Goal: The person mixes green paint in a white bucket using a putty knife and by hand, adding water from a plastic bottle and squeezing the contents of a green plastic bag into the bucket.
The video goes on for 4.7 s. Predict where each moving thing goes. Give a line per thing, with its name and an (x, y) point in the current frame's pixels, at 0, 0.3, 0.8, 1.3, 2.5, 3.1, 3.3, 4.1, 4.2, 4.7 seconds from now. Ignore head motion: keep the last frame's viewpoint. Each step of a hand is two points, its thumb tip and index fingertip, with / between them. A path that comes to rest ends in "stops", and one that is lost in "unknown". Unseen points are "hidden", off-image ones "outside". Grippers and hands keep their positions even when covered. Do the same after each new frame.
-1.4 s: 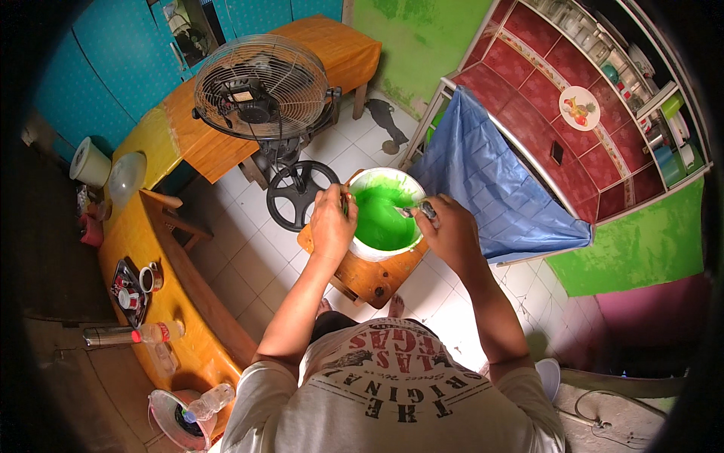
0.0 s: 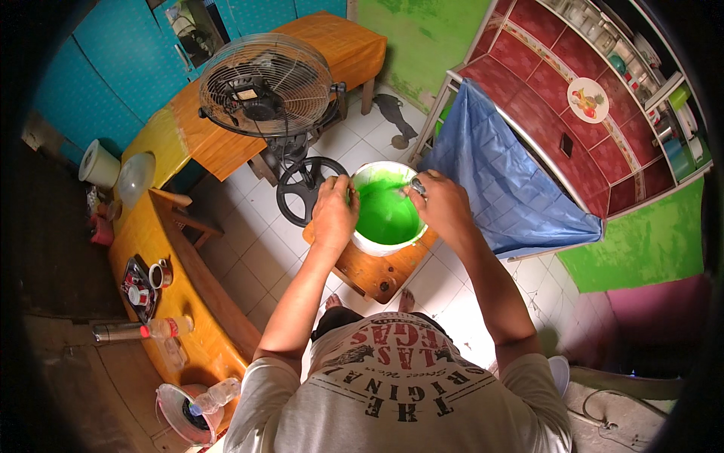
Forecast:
paint-covered putty knife: (412, 188) (414, 185) (413, 193) (408, 196) (424, 197) (406, 208) (399, 206) (433, 198) stops
paint-covered wooden stirring stick: (351, 198) (357, 197) (365, 201) (376, 204) (371, 201) (379, 202) (381, 203) (380, 210) (386, 210) (378, 221)
left hand: (356, 193)/(350, 187) (359, 193)/(355, 184) (355, 187)/(350, 178) (373, 193)/(369, 186) (366, 189)/(363, 183) (371, 193)/(372, 184) (375, 194)/(375, 184) (382, 200)/(375, 194) (384, 204)/(375, 199) (370, 218)/(367, 207)
right hand: (409, 191)/(420, 186) (410, 188)/(421, 184) (417, 189)/(428, 190) (411, 190)/(420, 189) (432, 197)/(437, 191) (413, 213)/(412, 195) (407, 210)/(408, 196) (451, 209)/(454, 196) stops

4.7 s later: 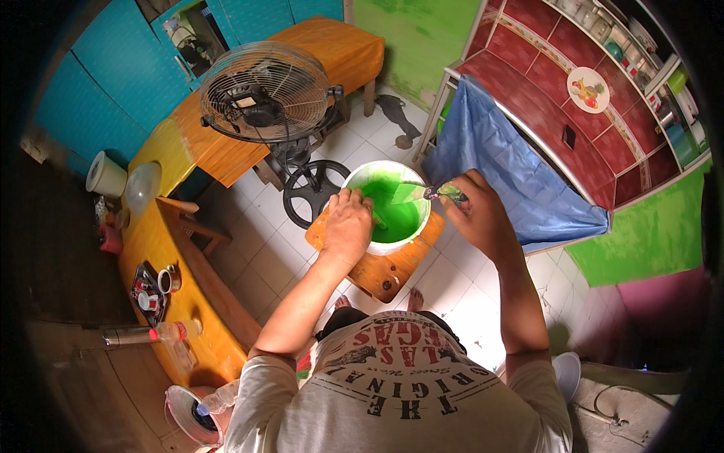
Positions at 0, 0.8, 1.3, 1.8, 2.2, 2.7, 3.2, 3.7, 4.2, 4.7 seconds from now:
paint-covered putty knife: (427, 193) (417, 194) (404, 211) (198, 429) (196, 427) hidden hidden hidden hidden hidden
paint-covered wooden stirring stick: (377, 220) (370, 232) hidden hidden hidden hidden hidden hidden (362, 224) (348, 228)
left hand: (369, 217)/(365, 207) (350, 264)/(341, 263) (354, 327)/(347, 326) (305, 399)/(302, 397) (291, 431)/(291, 431) (291, 433)/(292, 432) (299, 400)/(296, 397) (340, 309)/(341, 314) (342, 223)/(339, 224) (323, 221)/(320, 217)
right hand: (445, 200)/(448, 190) (431, 195)/(436, 187) (435, 206)/(434, 194) (206, 430)/(195, 425) (196, 432)/(192, 421) (220, 433)/(213, 418) (260, 423)/(256, 413) (405, 359)/(404, 351) (492, 305)/(491, 300) (506, 279)/(503, 274)

